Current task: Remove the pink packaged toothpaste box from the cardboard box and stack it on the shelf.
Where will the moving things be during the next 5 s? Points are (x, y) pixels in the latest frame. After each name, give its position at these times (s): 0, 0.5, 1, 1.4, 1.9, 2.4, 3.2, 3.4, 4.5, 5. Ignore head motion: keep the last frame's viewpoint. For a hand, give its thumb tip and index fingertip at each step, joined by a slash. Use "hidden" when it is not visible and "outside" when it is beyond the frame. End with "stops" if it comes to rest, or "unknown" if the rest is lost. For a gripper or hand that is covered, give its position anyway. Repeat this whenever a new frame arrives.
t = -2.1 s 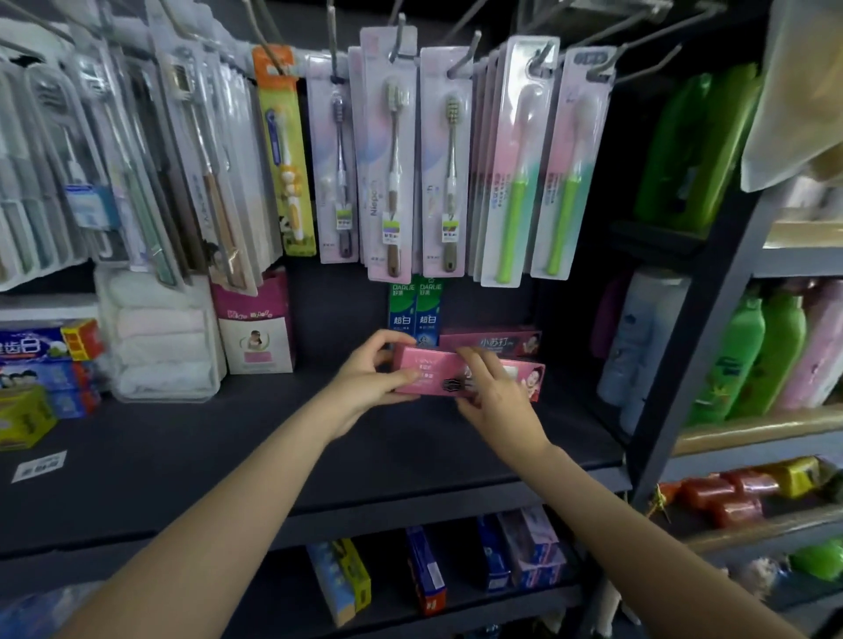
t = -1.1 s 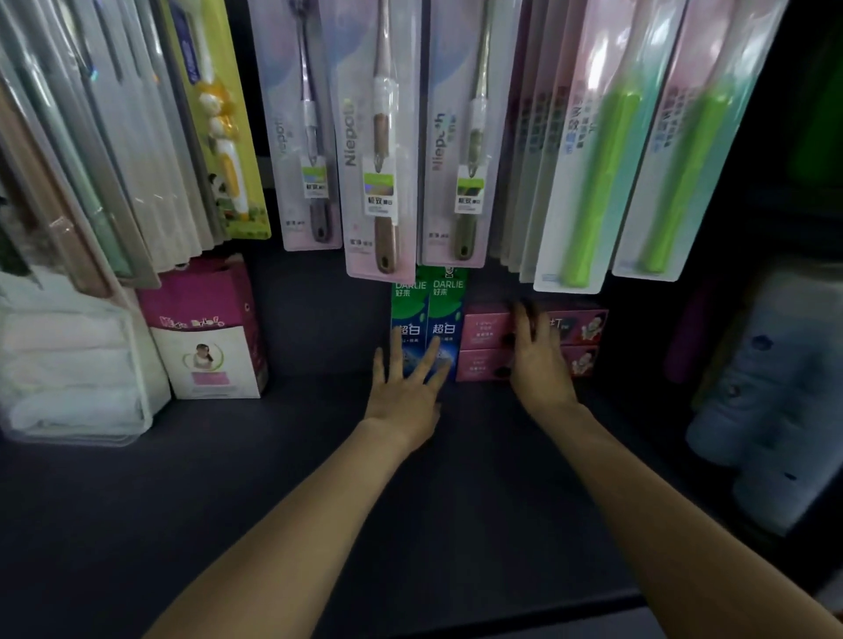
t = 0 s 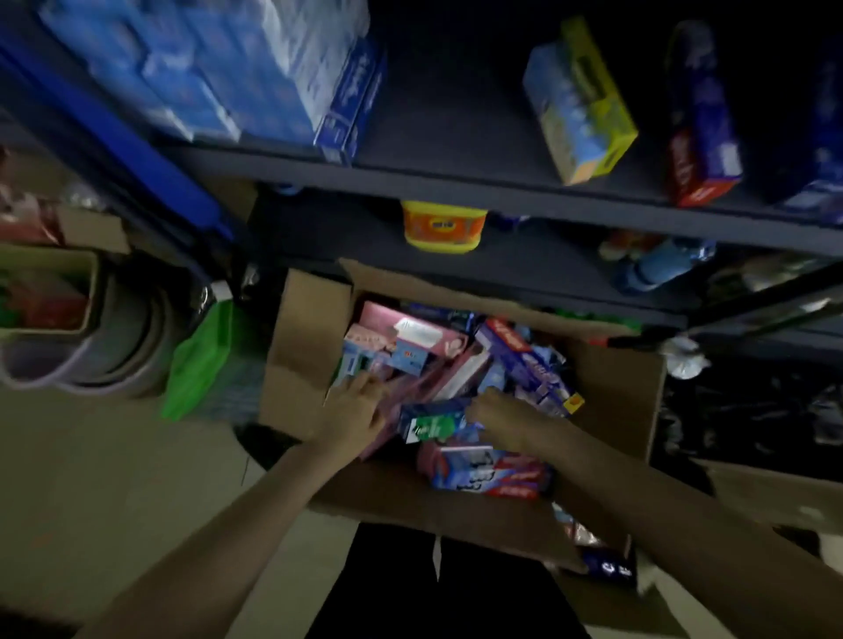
pink toothpaste box: (415, 393) (404, 394) (449, 347) (625, 180) outside outside outside outside hidden hidden
pink toothpaste box: (412, 329) (412, 329) (412, 329) (412, 329) (412, 329) (412, 329) (412, 329) (412, 329) (412, 329) (393, 330)
left hand: (372, 431)/(381, 407) (387, 391)/(391, 373) (411, 345)/(414, 320) (590, 143)/(561, 155) unknown
right hand: (488, 422)/(479, 420) (459, 376)/(444, 363) (460, 333)/(453, 319) (639, 207)/(647, 109) unknown

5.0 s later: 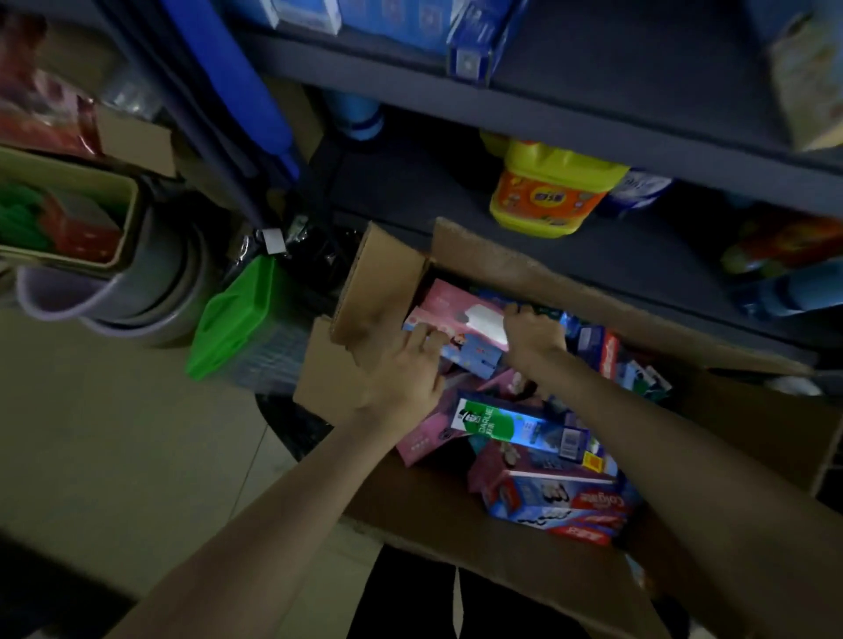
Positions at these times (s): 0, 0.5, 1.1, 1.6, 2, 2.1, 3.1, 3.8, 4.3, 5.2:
pink toothpaste box: (468, 316) outside hidden hidden hidden hidden hidden hidden hidden hidden
pink toothpaste box: (445, 419) (445, 419) hidden hidden hidden hidden (446, 408) (622, 392) hidden hidden
left hand: (435, 370)/(440, 340) (827, 281)/(829, 170) unknown
right hand: (515, 350)/(519, 307) outside unknown

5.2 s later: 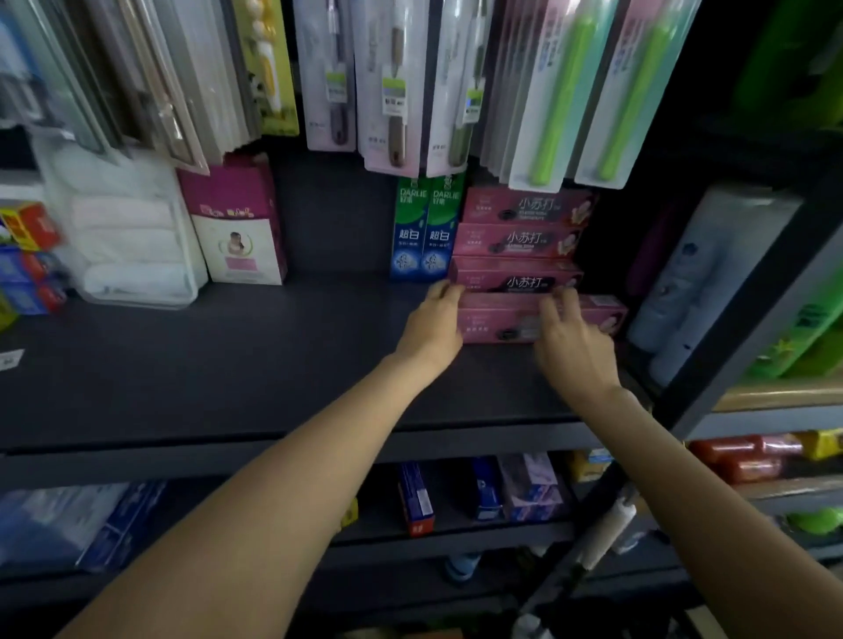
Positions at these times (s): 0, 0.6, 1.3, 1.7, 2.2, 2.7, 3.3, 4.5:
pink toothpaste box: outside outside outside outside (259, 542) (377, 361) (473, 262) (521, 250)
left hand: (452, 318)/(465, 283) outside outside outside outside/(172, 563) (262, 419)/(267, 323) (415, 285)/(408, 221) (473, 278)/(484, 260)
right hand: (553, 358)/(554, 328) outside outside outside outside/(244, 545) (420, 465)/(428, 391) (533, 320)/(529, 268) (520, 272)/(523, 222)

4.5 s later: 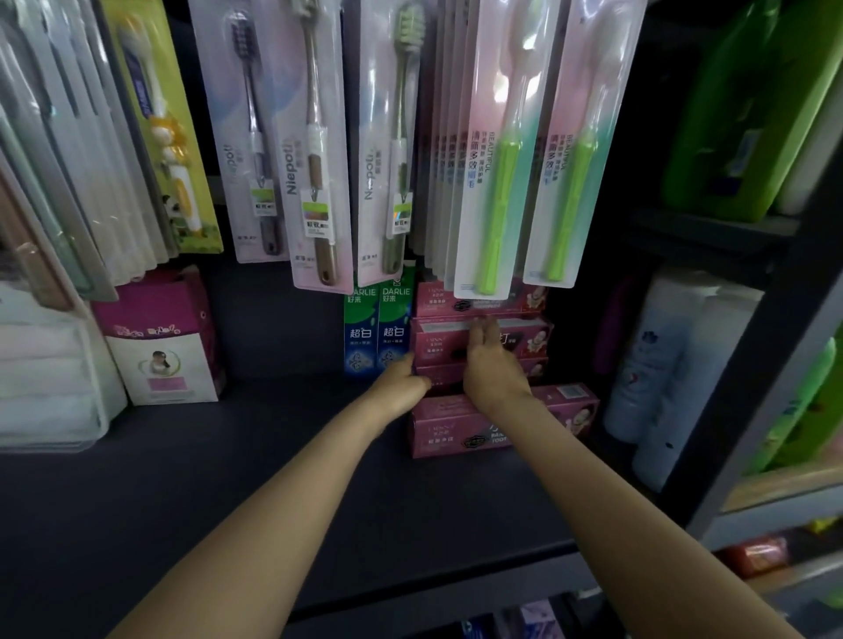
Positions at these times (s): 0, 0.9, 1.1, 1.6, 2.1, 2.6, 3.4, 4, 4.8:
pink toothpaste box: outside outside outside outside outside outside (428, 431) (490, 314) (493, 307)
left hand: (432, 380)/(442, 357) outside outside outside outside outside (323, 478)/(290, 427) (443, 365)/(436, 306) (435, 366)/(425, 324)
right hand: (482, 367)/(479, 314) outside outside outside outside outside (454, 481)/(430, 391) (510, 345)/(489, 296) (475, 367)/(478, 298)

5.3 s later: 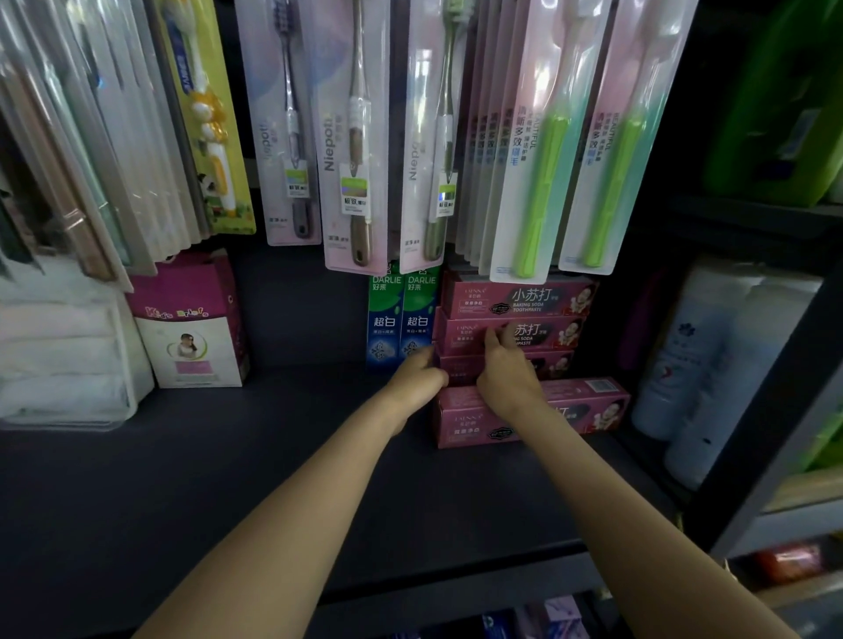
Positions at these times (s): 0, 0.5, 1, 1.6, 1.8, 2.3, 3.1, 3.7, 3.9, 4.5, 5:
pink toothpaste box: outside outside outside outside outside outside hidden (502, 381) (517, 339) (521, 361) (458, 486)
left hand: (444, 384)/(460, 355) (452, 378)/(468, 349) (372, 431)/(387, 394) outside outside outside outside (425, 380)/(410, 355) (453, 346)/(440, 327) (447, 368)/(452, 363) outside
right hand: (488, 373)/(489, 324) (492, 373)/(486, 328) (457, 435)/(420, 416) outside outside outside outside/(246, 575) (531, 422)/(525, 367) (535, 366)/(520, 317) (527, 373)/(523, 368) outside

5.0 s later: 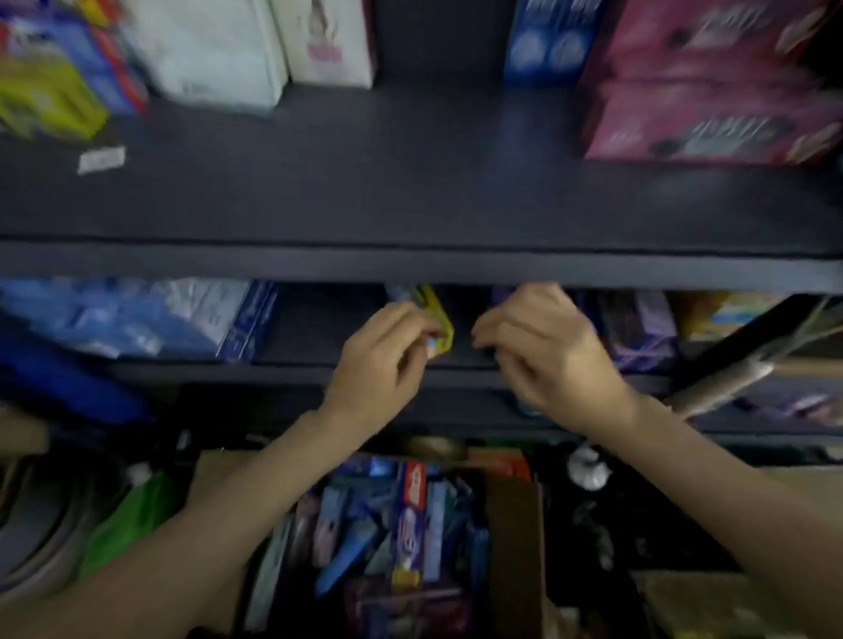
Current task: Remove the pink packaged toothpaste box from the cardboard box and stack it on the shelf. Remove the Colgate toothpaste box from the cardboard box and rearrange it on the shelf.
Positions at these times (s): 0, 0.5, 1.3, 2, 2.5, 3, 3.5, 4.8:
red and blue Colgate toothpaste box: outside outside outside outside outside (238, 531) outside (31, 118)
red and blue Colgate toothpaste box: (414, 626) (414, 626) (418, 633) (423, 633) (419, 591) (358, 459) (202, 130) (219, 156)
left hand: (419, 329)/(439, 332) (325, 564)/(333, 551) outside outside/(362, 634) outside (179, 483)/(177, 481) outside outside
right hand: (500, 318)/(482, 335) (445, 568)/(438, 559) (370, 631)/(350, 601) (387, 628)/(382, 597) (376, 575)/(383, 553) (329, 414)/(391, 422) (265, 85)/(295, 161) (115, 137)/(120, 93)

